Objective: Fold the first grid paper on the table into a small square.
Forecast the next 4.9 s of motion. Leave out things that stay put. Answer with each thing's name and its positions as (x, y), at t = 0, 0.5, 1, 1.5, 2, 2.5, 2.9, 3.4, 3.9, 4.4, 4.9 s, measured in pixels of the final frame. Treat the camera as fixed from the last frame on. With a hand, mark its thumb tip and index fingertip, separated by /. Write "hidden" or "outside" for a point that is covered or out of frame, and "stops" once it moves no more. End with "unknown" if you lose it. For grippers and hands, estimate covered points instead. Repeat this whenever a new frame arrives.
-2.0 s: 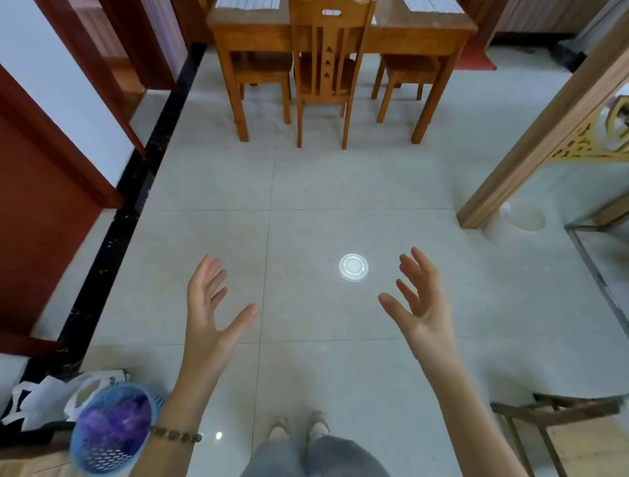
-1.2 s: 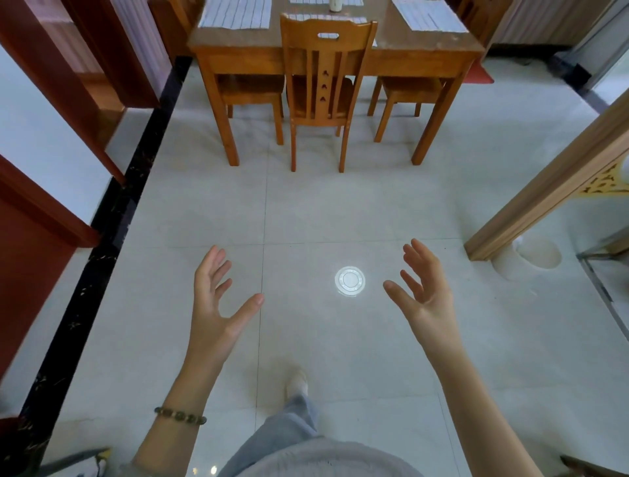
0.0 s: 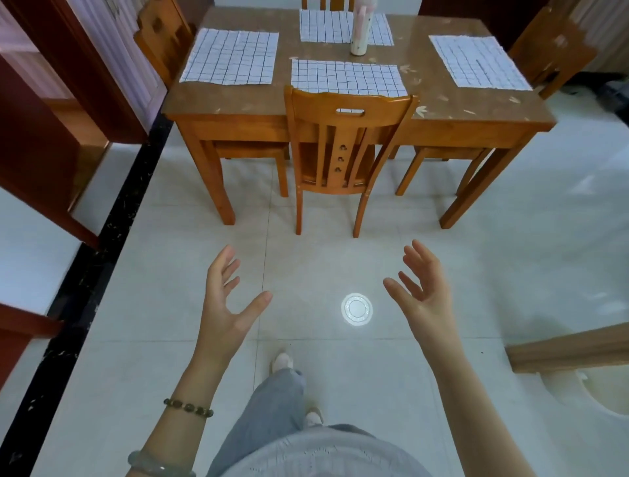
white grid paper: (348, 80) (348, 80) (348, 80) (348, 80) (348, 80) (348, 80) (345, 102) (345, 112) (344, 94) (349, 73) (348, 98)
left hand: (271, 292)/(237, 246) (272, 135)/(250, 107) (297, 67)/(277, 44) (332, 23)/(311, 8) (339, 17)/outside (319, 32)/(303, 25) (304, 58)/(294, 56) (299, 65)/(293, 63) (298, 46)/(296, 44) (300, 37)/(300, 34) (298, 88)/(302, 83)
right hand: (385, 280)/(409, 242) (360, 145)/(383, 117) (363, 85)/(383, 64) (385, 33)/(397, 15) (385, 30)/(395, 13) (388, 42)/(394, 34) (393, 61)/(393, 56) (391, 69)/(392, 68) (393, 52)/(396, 48) (407, 45)/(406, 43) (408, 91)/(403, 92)

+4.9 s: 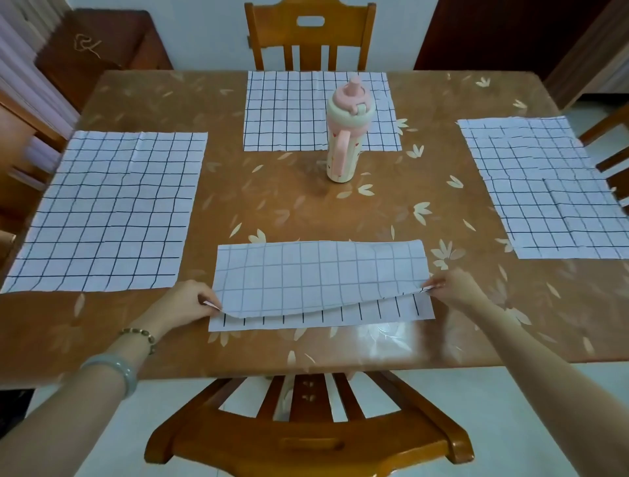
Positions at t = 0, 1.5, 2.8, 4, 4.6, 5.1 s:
white grid paper: (321, 282) (318, 293) (321, 290) (287, 287) (324, 265) (346, 292)
left hand: (218, 315)/(222, 312) (300, 270)/(283, 246) (234, 281)/(203, 266) (192, 278)/(198, 265) (347, 273)/(348, 277) (326, 276)/(319, 261)
right hand: (431, 291)/(422, 290) (325, 276)/(332, 260) (370, 263)/(383, 250) (283, 318)/(284, 270) (370, 253)/(363, 260) (379, 275)/(387, 278)

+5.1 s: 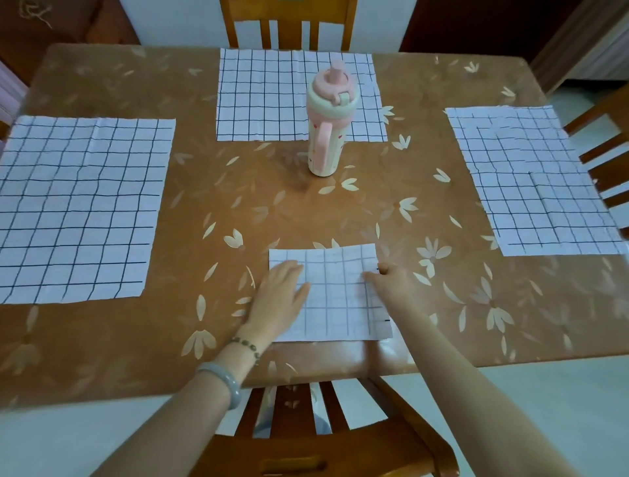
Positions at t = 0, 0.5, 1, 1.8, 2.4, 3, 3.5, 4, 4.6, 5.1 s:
white grid paper: (329, 294) (329, 294) (329, 293) (329, 294) (328, 293) (309, 301) (279, 306) (283, 304) (308, 297) (309, 294)
left hand: (308, 282)/(300, 264) (298, 293)/(284, 260) (298, 294)/(282, 266) (291, 306)/(281, 271) (281, 291)/(272, 265) (265, 299)/(263, 300) (245, 318)/(235, 299) (264, 328)/(268, 285) (310, 322)/(303, 275) (343, 319)/(330, 289)
right hand: (364, 278)/(372, 281) (371, 281)/(377, 266) (304, 280)/(308, 261) (315, 290)/(318, 268) (313, 290)/(317, 264) (305, 301)/(311, 284) (287, 326)/(280, 285) (284, 330)/(282, 268) (326, 284)/(324, 286) (330, 292)/(342, 301)

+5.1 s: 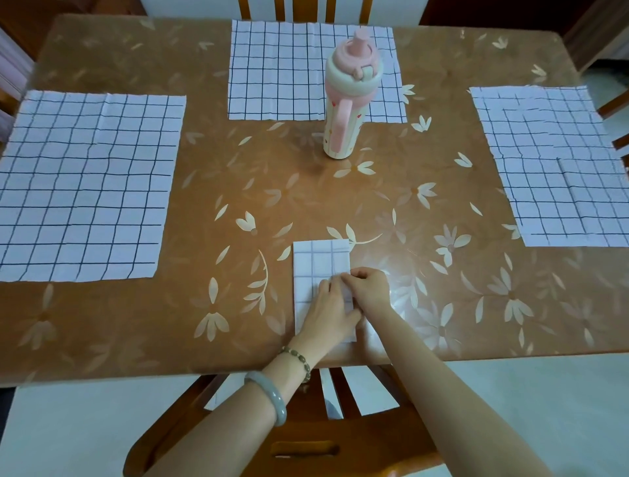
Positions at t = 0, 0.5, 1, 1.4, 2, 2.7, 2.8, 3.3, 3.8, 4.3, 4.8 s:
white grid paper: (322, 280) (324, 292) (323, 292) (323, 292) (323, 292) (323, 293) (324, 292) (345, 294) (449, 291) (517, 302) (500, 304)
left hand: (357, 306)/(344, 275) (314, 287)/(300, 257) (309, 291)/(299, 258) (303, 350)/(300, 307) (309, 314)/(300, 268) (308, 297)/(294, 268) (313, 295)/(298, 270) (332, 294)/(342, 287) (424, 288)/(437, 284) (487, 300)/(487, 299) (469, 302)/(469, 299)
right hand: (343, 279)/(356, 288) (351, 282)/(352, 270) (335, 271)/(340, 253) (335, 270)/(342, 251) (335, 273)/(342, 253) (348, 302)/(354, 288) (351, 310)/(354, 301) (360, 293)/(363, 284) (478, 297)/(476, 296) (542, 304)/(536, 304) (518, 306)/(541, 312)

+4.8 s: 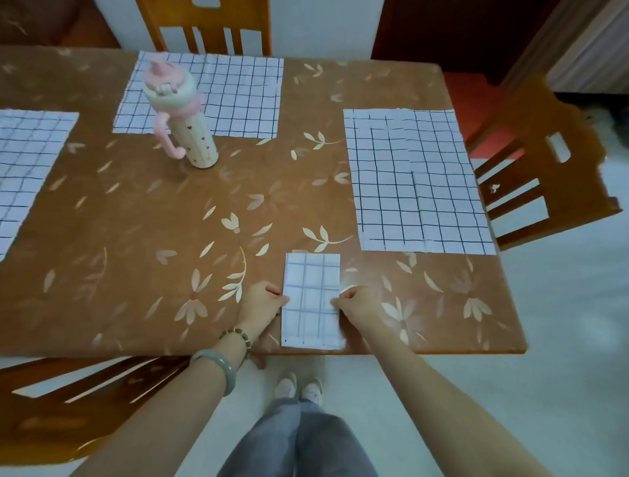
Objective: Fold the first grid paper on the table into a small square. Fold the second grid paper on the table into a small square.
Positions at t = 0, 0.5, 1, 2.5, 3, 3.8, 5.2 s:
left hand: (287, 298)/(281, 295) (287, 298)/(276, 288) (269, 251)/(215, 175) outside outside outside outside
right hand: (334, 304)/(344, 308) (334, 298)/(342, 296) (302, 241)/(341, 161) outside outside outside outside

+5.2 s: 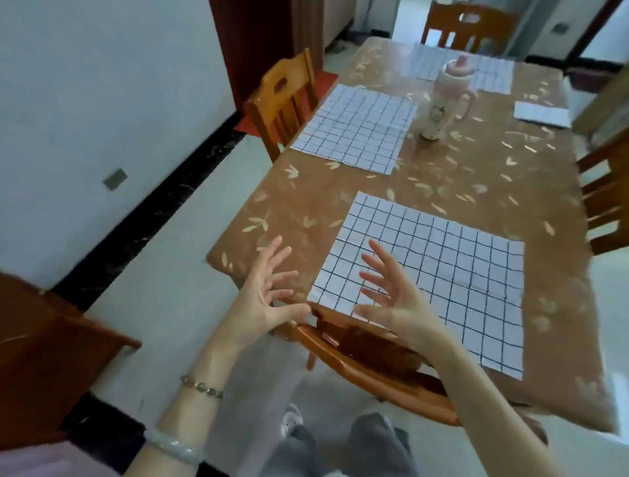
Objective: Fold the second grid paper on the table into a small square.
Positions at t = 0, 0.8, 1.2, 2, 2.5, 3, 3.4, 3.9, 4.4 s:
white grid paper: (428, 275) (428, 275) (428, 275) (414, 291) (427, 241) (415, 266) (406, 276) (406, 275) (404, 285)
left hand: (315, 313)/(286, 237) (395, 270)/(385, 217) (383, 218)/(367, 192) (371, 202)/(365, 202) (375, 164)/(372, 157) (338, 236)/(341, 232) (322, 262)/(330, 259) (360, 223)/(354, 228) (399, 255)/(391, 233)
right hand: (351, 312)/(367, 241) (455, 291)/(483, 244) (497, 263)/(508, 236) (522, 252)/(520, 254) (544, 209)/(545, 210) (529, 302)/(527, 295) (523, 321)/(510, 316) (507, 279)/(503, 269) (424, 260)/(428, 256)

